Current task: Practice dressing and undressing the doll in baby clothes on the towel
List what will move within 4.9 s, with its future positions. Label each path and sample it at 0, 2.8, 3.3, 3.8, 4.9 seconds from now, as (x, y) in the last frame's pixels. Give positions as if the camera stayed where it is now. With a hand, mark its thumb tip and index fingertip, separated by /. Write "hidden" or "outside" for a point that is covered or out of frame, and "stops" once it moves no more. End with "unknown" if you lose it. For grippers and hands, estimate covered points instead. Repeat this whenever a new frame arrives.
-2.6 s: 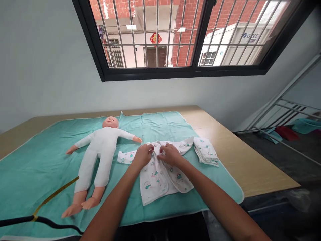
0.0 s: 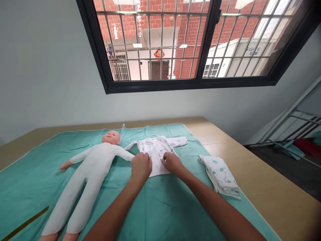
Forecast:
baby doll with white cloth body: (96, 164) (160, 152) (153, 150) (152, 150) (151, 151)
white patterned baby shirt: (156, 153) (143, 170) (143, 170) (140, 169) (173, 157)
right hand: (164, 158)/(164, 160) (173, 156)/(169, 144) (163, 156)/(163, 146) unknown

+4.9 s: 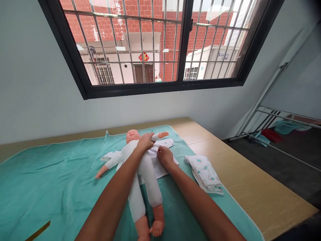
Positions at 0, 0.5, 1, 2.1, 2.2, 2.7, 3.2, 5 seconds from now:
white patterned baby shirt: (158, 163) (158, 159) (158, 156) (157, 152) (158, 148) (152, 145) (152, 144) (147, 148)
left hand: (154, 141)/(155, 138) (154, 141)/(156, 136) (148, 142)/(151, 139) (148, 146)/(146, 146) (148, 144)/(147, 144) (146, 142)/(146, 143) (146, 141)/(151, 138) (146, 144)/(148, 140)

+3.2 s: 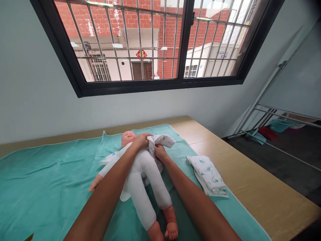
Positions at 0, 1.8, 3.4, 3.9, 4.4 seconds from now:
white patterned baby shirt: (153, 145) (148, 148) (153, 163) (153, 160) hidden
left hand: (146, 141)/(151, 138) (146, 144)/(147, 140) (151, 146)/(154, 142) (152, 147)/(152, 144) unknown

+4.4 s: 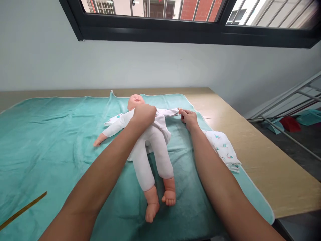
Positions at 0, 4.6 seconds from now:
right hand: (180, 110)/(179, 113) (131, 149)/(121, 137)

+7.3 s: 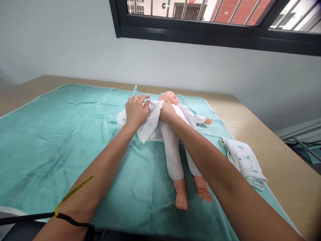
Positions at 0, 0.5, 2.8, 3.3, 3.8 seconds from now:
left hand: (151, 103)/(152, 104) (148, 106)/(146, 109) (144, 99)/(126, 95) (154, 105)/(152, 105) (151, 106)/(150, 107)

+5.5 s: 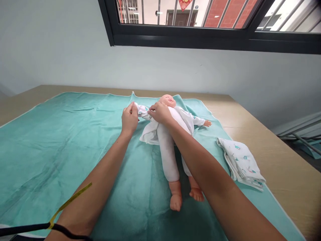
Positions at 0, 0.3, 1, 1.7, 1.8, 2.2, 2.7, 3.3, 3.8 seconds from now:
white patterned baby shirt: (151, 127) (152, 127) (153, 128) (153, 127) (152, 128) (155, 123) (160, 121) (171, 123) (172, 123)
right hand: (149, 111)/(149, 111) (155, 110)/(155, 112) (161, 111)/(159, 111) (159, 112)/(157, 111) (156, 114)/(154, 113) (180, 113)/(183, 107) (192, 127)/(189, 125) (188, 122)/(190, 124) (171, 132)/(169, 128)

